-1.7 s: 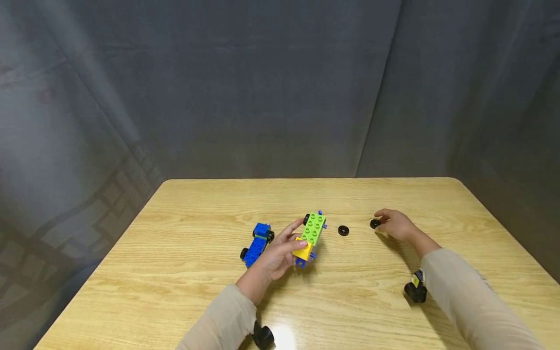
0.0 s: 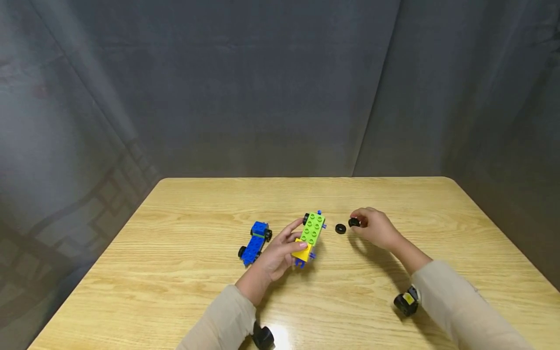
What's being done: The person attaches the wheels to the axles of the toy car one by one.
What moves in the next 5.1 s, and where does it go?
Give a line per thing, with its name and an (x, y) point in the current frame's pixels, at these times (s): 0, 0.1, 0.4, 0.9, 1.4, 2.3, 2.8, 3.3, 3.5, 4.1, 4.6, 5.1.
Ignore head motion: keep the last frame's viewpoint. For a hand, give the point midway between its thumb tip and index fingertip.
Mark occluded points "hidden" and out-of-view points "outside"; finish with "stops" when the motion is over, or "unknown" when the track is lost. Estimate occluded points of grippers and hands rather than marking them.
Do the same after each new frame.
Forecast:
green and yellow toy block car: (309, 237) (309, 238) (309, 237) (312, 237) (316, 239) (314, 243) (313, 244) (316, 243) (317, 243) stops
black toy wheel: (354, 223) (350, 224) (345, 224) (339, 226) (337, 227) (332, 229) (332, 230) (333, 228) (333, 228) (333, 231) (335, 227) (333, 226)
left hand: (308, 232) (308, 232) (309, 232) (310, 232) (314, 233) (314, 238) (315, 240) (317, 239) stops
right hand: (356, 225) (354, 226) (349, 227) (343, 229) (342, 230) (336, 232) (336, 234) (335, 232) (336, 233) (336, 234) (337, 231) (337, 227)

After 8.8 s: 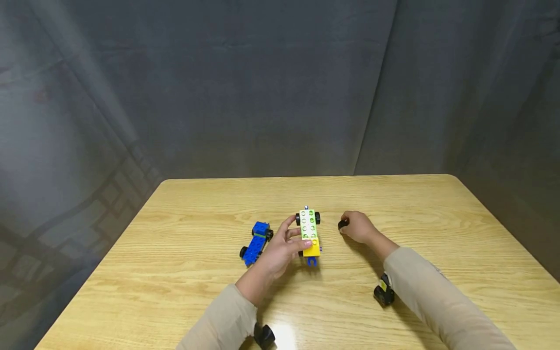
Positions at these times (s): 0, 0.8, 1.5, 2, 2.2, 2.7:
black toy wheel: (342, 225) (338, 229) (327, 244) stops
right hand: (345, 227) (341, 231) (331, 246) (328, 250) stops

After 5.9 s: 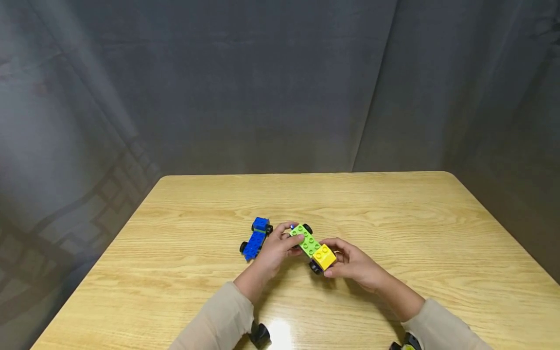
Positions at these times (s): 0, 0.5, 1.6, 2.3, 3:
green and yellow toy block car: (312, 248) (310, 244) (315, 239) (321, 236) (324, 242)
black toy wheel: (308, 229) (302, 229) (297, 234) hidden hidden
left hand: (305, 232) (302, 235) (308, 237) (319, 242) (325, 254)
right hand: (326, 260) (327, 250) (331, 230) (334, 222) (333, 228)

